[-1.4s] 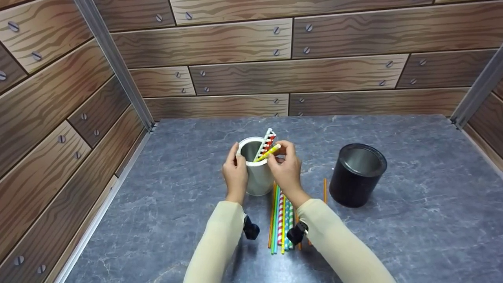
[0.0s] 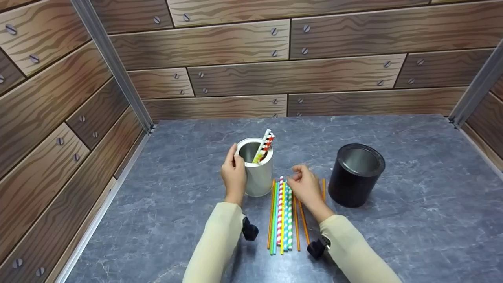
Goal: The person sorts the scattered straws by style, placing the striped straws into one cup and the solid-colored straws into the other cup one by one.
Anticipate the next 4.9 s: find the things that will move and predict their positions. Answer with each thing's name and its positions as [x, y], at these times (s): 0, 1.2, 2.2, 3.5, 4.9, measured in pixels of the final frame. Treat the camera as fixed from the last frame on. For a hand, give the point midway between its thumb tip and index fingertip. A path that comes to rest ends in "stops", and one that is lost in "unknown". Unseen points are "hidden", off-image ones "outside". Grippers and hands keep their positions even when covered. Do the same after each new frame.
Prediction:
green and white striped straw: [290, 215] [287, 213] [285, 214] [286, 192] [288, 133]
right hand: [297, 177] [292, 195] [289, 194] [293, 169] [303, 115]

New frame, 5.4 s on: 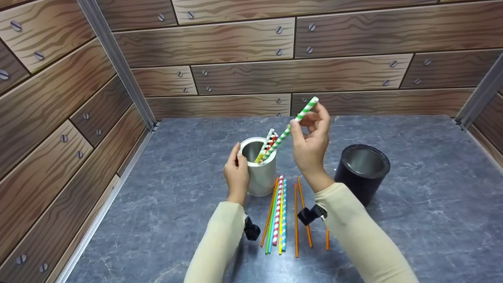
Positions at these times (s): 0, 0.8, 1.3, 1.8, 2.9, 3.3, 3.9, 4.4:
green and white striped straw: [288, 130] [277, 143] [274, 147] [273, 149] [269, 153] stops
right hand: [308, 117] [291, 138] [285, 146] [280, 151] [291, 155] [291, 167] [291, 187] [291, 194]

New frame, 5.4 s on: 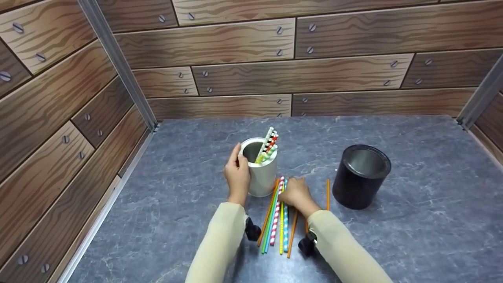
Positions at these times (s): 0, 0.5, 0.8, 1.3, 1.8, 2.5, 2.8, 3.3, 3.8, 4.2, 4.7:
blue and white striped straw: [286, 215] [289, 215] [290, 211] [288, 205] [289, 191] [292, 160] [294, 150] [297, 142] [291, 144] [283, 148] [278, 151]
right hand: [290, 196] [292, 191] [294, 190] [296, 182] [299, 169] [311, 142] [320, 135] [324, 135] [313, 141] [303, 147] [293, 151]

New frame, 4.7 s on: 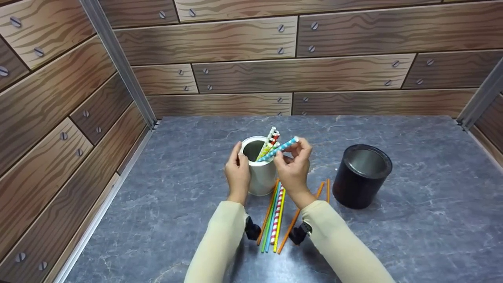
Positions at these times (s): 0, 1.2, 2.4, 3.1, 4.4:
blue and white striped straw: [278, 150] [264, 155] stops
right hand: [294, 150] [285, 158] [290, 178] [289, 192] [290, 193]

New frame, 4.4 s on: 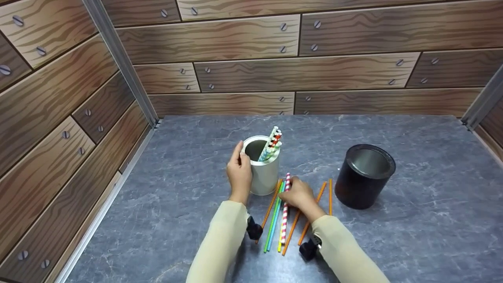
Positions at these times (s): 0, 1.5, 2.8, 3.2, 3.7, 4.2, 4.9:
pink and white striped straw: [285, 208] [289, 189] [303, 135] [303, 131] [288, 143] [282, 150] [278, 151]
right hand: [292, 193] [300, 172] [319, 126] [319, 128] [301, 141] [290, 150] [283, 156]

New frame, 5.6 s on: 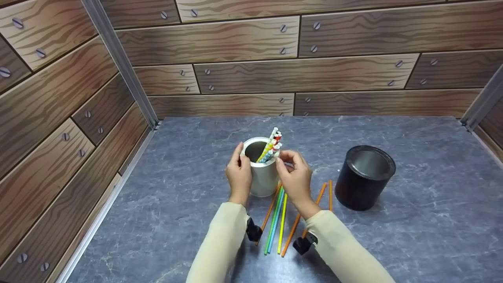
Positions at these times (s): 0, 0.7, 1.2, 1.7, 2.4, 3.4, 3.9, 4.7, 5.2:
solid orange straw: [270, 211] [270, 211] [270, 211] [270, 211] [270, 211] [269, 214] [279, 216] [285, 215] [284, 214]
left hand: [250, 152] [250, 153] [251, 153] [250, 153] [241, 165] [278, 207] [288, 207] [293, 209] [292, 211]
right hand: [286, 160] [309, 155] [342, 148] [371, 148] [398, 158] [388, 161] stops

